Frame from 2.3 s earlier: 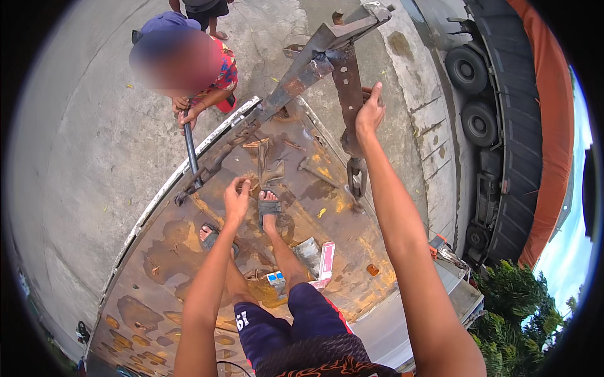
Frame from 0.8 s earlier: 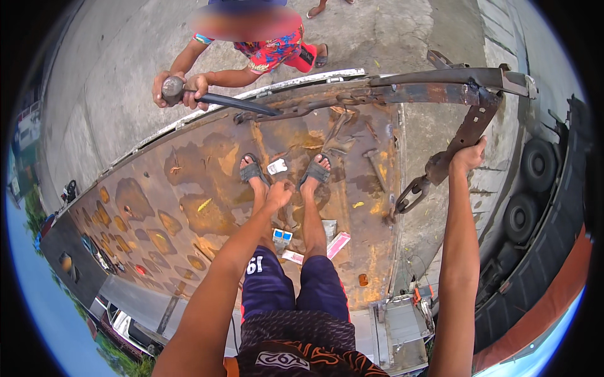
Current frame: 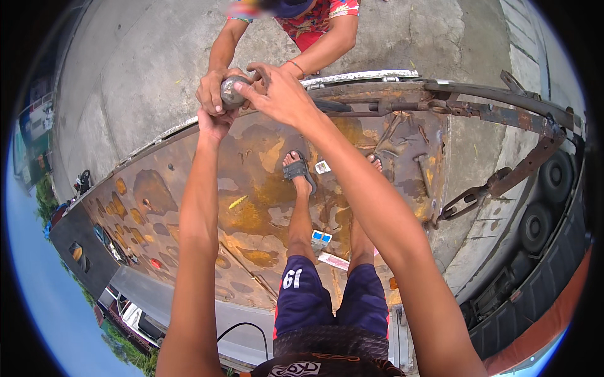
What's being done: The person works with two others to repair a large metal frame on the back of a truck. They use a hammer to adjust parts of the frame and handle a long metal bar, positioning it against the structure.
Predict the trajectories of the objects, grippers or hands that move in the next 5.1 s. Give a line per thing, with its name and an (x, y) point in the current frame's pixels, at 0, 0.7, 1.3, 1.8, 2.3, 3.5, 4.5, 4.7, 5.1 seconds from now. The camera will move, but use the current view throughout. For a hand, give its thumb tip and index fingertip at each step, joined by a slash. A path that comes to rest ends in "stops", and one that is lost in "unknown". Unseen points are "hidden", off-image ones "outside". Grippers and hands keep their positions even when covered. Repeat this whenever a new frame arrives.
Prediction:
sledgehammer with dark metal handle: (260, 96) (312, 167) (308, 171) (319, 173) (350, 171) (246, 122) (428, 64) stops
left hand: (203, 92)/(222, 88) (255, 164)/(255, 158) (273, 198)/(282, 195) (294, 196)/(304, 196) (326, 187)/(331, 185) (208, 147)/(223, 145) (365, 200)/(362, 198) (338, 179)/(333, 178) (349, 176)/(345, 174)
right hand: (244, 88)/(259, 69) (301, 232)/(297, 221) (291, 220)/(298, 208) (323, 199)/(326, 200) (352, 207)/(350, 196) (249, 203)/(260, 180) (534, 176)/(523, 168) (529, 169)/(515, 160) (526, 171)/(515, 164)

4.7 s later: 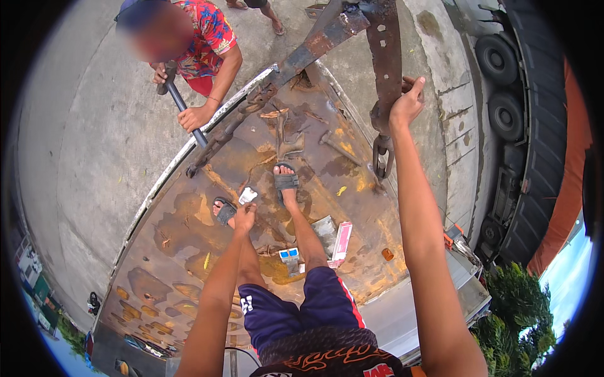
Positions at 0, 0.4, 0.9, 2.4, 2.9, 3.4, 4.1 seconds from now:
left hand: (255, 205)/(253, 205) (261, 198)/(260, 197) (280, 193)/(280, 192) (268, 201)/(267, 200) (271, 199)/(271, 198) (270, 198)/(267, 198) (268, 197)/(267, 197)

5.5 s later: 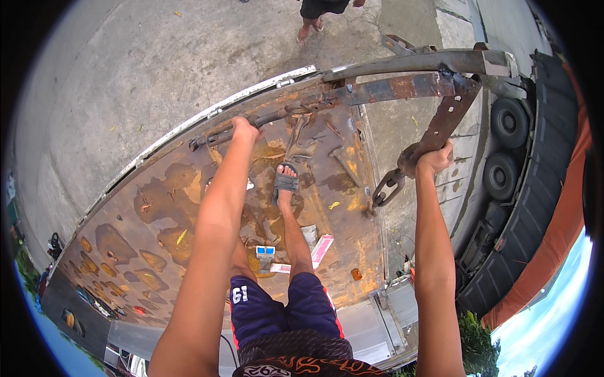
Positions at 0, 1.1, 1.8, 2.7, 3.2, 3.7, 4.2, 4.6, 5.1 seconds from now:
left hand: (233, 116)/(251, 119) (246, 125)/(246, 135) (246, 125)/(245, 135) (218, 161)/(218, 165) (137, 201)/(137, 203) (142, 180)/(144, 179) (149, 182)/(150, 182) (183, 178)/(181, 175) (311, 204)/(308, 195)
right hand: (449, 141)/(439, 136) (448, 158)/(440, 149) (444, 157)/(436, 151) (414, 168)/(414, 176) (147, 188)/(157, 182) (157, 163)/(168, 160) (161, 187)/(170, 185) (256, 182)/(260, 182) (285, 260)/(283, 260)

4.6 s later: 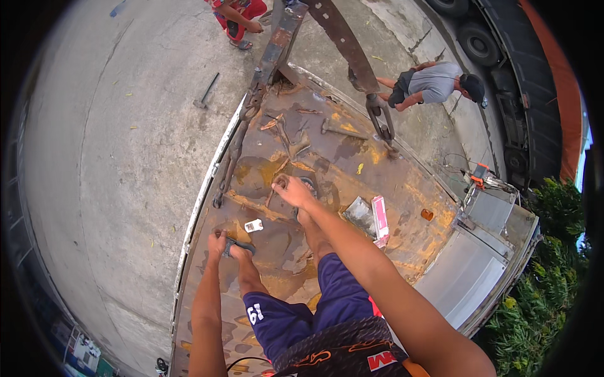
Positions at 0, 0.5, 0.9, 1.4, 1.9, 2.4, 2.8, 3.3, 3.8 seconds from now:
left hand: (224, 229)/(221, 230) (326, 172)/(320, 168) (252, 199)/(243, 198) (311, 160)/(305, 159) (376, 182)/(369, 180) (390, 174)/(381, 173) (386, 180)/(377, 179) (383, 176)/(374, 175) (403, 184)/(394, 183)
right hand: (273, 187)/(278, 187) (350, 239)/(350, 241) (343, 231)/(341, 231) (383, 209)/(381, 211) (427, 191)/(423, 193) (425, 195)/(421, 198) (419, 188)/(416, 192) (415, 183)/(411, 187) (441, 187)/(437, 189)

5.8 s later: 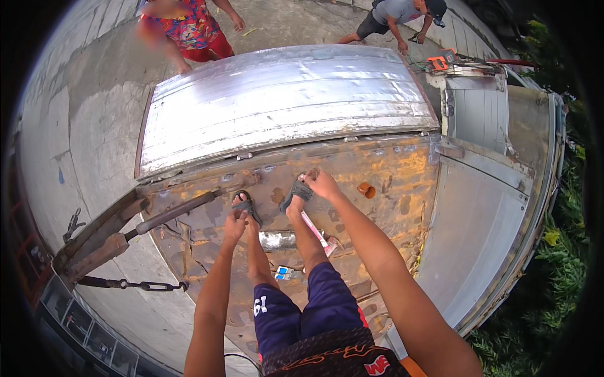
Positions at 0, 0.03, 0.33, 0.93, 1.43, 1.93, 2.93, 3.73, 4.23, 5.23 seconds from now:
large silver hinged tailgate panel: (283, 99) (283, 99) (283, 99) (283, 99) (283, 99) (283, 99) (283, 99) (283, 99) (297, 82) (262, 105)
left hand: (244, 211)/(242, 212) (244, 210)/(242, 211) (246, 204)/(243, 205) (257, 232)/(255, 229) (266, 194)/(264, 194) (309, 173)/(306, 174) (282, 181)/(280, 183) (272, 99)/(247, 85) (281, 33)/(265, 10) (331, 43)/(306, 28)
right hand: (304, 178)/(307, 177) (304, 177)/(307, 176) (304, 170)/(309, 170) (321, 173)/(330, 167) (349, 117)/(355, 105) (381, 101)/(386, 86) (356, 92)/(360, 77) (358, 59)/(364, 44) (344, 23)/(349, 7) (358, 34)/(375, 26)

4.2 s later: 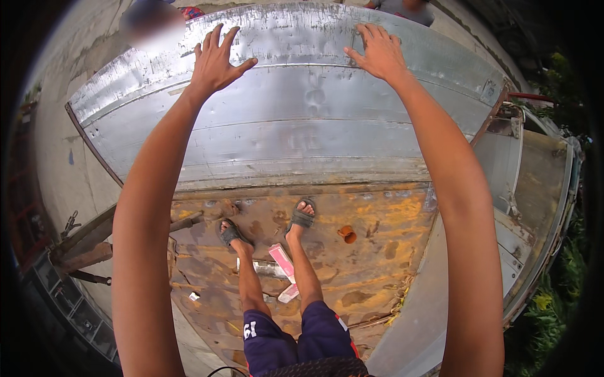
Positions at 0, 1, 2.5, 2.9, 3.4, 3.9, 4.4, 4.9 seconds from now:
large silver hinged tailgate panel: (294, 106) (244, 129) (337, 153) (342, 155) (389, 163) (361, 153) (353, 155) (342, 159)
left hand: (255, 62)/(237, 27) (318, 87)/(285, 59) (299, 131)/(264, 98) (403, 135)/(348, 103) (425, 100)/(382, 101) (411, 82)/(368, 75) (372, 71)/(335, 58) (314, 63)/(267, 78)
right hand: (348, 49)/(360, 25) (364, 72)/(392, 60) (359, 132)/(402, 109) (463, 154)/(472, 123) (517, 162)/(511, 165) (481, 158)/(477, 160) (485, 156)/(478, 158) (485, 161)/(485, 163)

